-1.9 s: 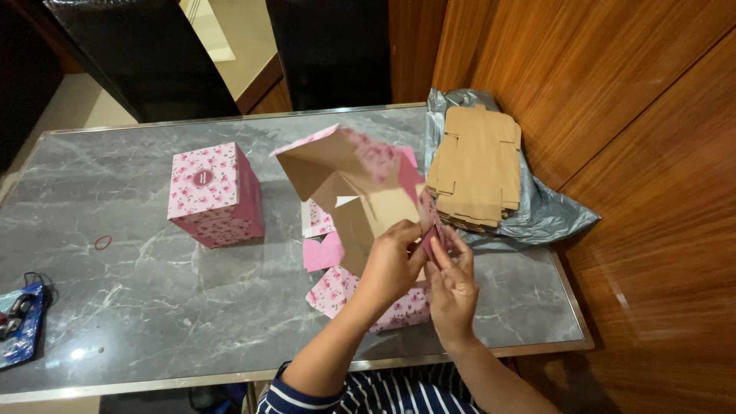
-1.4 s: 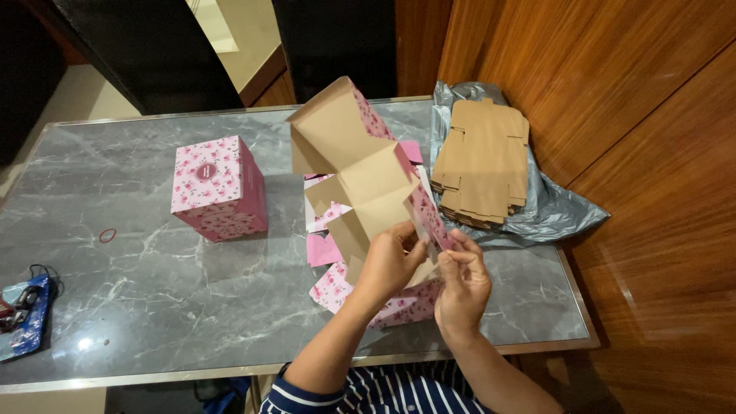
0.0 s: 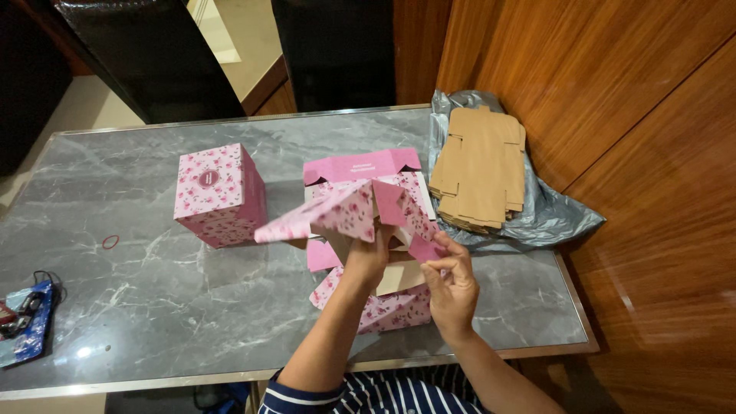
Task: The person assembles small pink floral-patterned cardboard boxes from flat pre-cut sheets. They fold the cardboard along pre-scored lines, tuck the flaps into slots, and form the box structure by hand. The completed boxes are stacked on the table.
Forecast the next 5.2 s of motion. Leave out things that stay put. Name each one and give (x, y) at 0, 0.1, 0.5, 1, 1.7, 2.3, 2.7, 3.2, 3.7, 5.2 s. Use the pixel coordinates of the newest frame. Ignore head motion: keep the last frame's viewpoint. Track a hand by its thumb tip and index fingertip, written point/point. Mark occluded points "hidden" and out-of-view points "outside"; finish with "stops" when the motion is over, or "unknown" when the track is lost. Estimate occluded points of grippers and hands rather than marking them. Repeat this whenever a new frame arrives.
pink floral cardboard box: (366, 219) (365, 224) (360, 240) (359, 209) (378, 205) (375, 202) (373, 203) (423, 222) (386, 237) (377, 214)
left hand: (390, 220)/(394, 211) (389, 219)/(394, 212) (388, 229)/(394, 227) (387, 245)/(380, 246) (362, 261)/(361, 251) (373, 270)/(377, 260) (376, 269)/(372, 260) (340, 244)/(362, 211) (346, 206)/(378, 197) (385, 232)/(383, 227)
right hand: (423, 267)/(428, 267) (430, 264)/(433, 266) (412, 259)/(419, 260) (412, 259)/(410, 235) (412, 247)/(415, 239) (401, 248)/(406, 243) (396, 260)/(394, 242) (390, 268)/(390, 251) (391, 276)/(411, 238) (430, 226)/(433, 220)

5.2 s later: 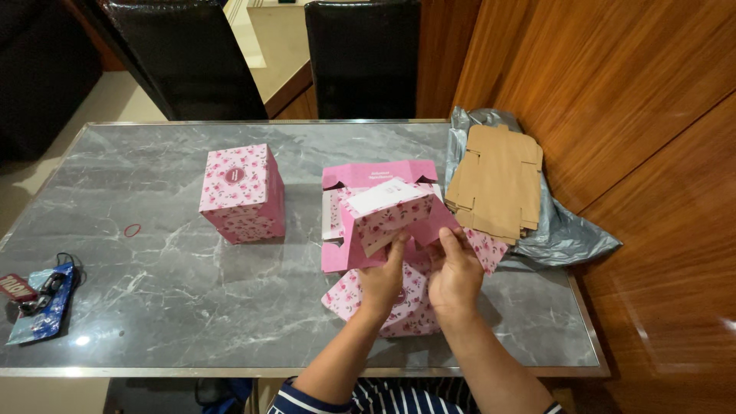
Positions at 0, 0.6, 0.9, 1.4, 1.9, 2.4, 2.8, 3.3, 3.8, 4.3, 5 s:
pink floral cardboard box: (397, 219) (399, 213) (403, 211) (405, 216) (403, 220) (409, 224) (441, 221) (390, 270) (389, 253) stops
left hand: (404, 236)/(402, 232) (406, 241)/(404, 231) (392, 244)/(399, 230) (367, 251)/(381, 251) (385, 246)/(377, 236) (379, 252)/(390, 255) (415, 285)/(438, 295) (351, 284)/(332, 227) (375, 278)/(348, 226) (358, 256)/(336, 238) (351, 253)/(349, 242)
right hand: (449, 234)/(452, 229) (442, 238)/(438, 229) (443, 240)/(436, 227) (453, 227)/(462, 224) (432, 240)/(434, 232) (421, 258)/(420, 247) (419, 251)/(427, 239) (434, 308)/(428, 295) (463, 261)/(462, 223) (419, 266)/(440, 224) (416, 260)/(431, 230)

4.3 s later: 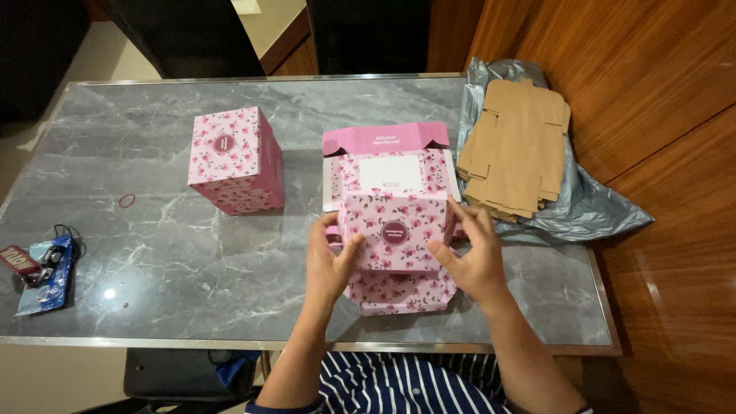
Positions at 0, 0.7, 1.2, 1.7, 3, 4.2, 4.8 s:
pink floral cardboard box: (394, 232) (393, 231) (396, 231) (395, 234) (390, 229) (400, 192) (402, 201)
left hand: (361, 234)/(338, 214) (353, 232)/(352, 219) (352, 228)/(355, 233) (351, 229)/(354, 227) (362, 266)/(331, 197) (367, 204)/(351, 158) (350, 209)/(357, 162)
right hand: (427, 246)/(451, 200) (424, 240)/(441, 206) (425, 242)/(444, 210) (426, 245)/(445, 212) (432, 274)/(456, 255) (439, 205)/(446, 184) (434, 221)/(446, 185)

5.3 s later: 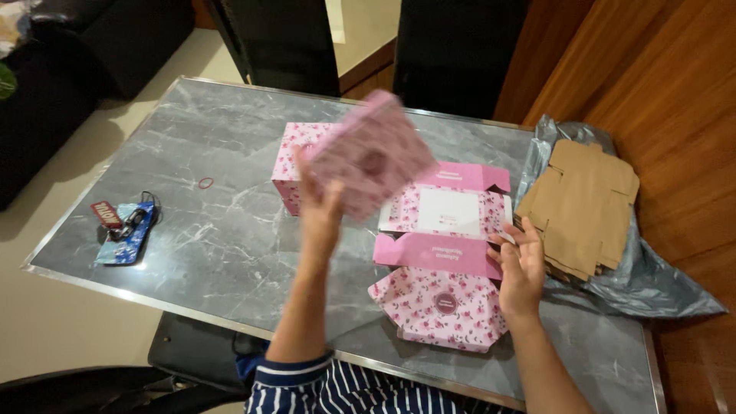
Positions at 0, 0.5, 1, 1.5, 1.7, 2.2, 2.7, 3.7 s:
pink floral cardboard box: (370, 158) (291, 141) (301, 134) stops
flat pink floral box sheet: (444, 251) (444, 251) (444, 251) (444, 251) (444, 251) (444, 251) (455, 263) (544, 186)
left hand: (341, 181)/(295, 149) (264, 155)/(246, 161) (331, 174)/(264, 142) (336, 163)/(276, 140) (338, 166)/(274, 142) (377, 219)/(340, 192) (400, 244)/(396, 215) (405, 254)/(403, 237)
right hand: (507, 245)/(523, 220) (494, 248)/(505, 225) (496, 247)/(504, 226) (495, 247)/(501, 229) (494, 248)/(501, 231) (471, 263)/(474, 242) (432, 360)/(418, 328) (557, 288)/(572, 267)

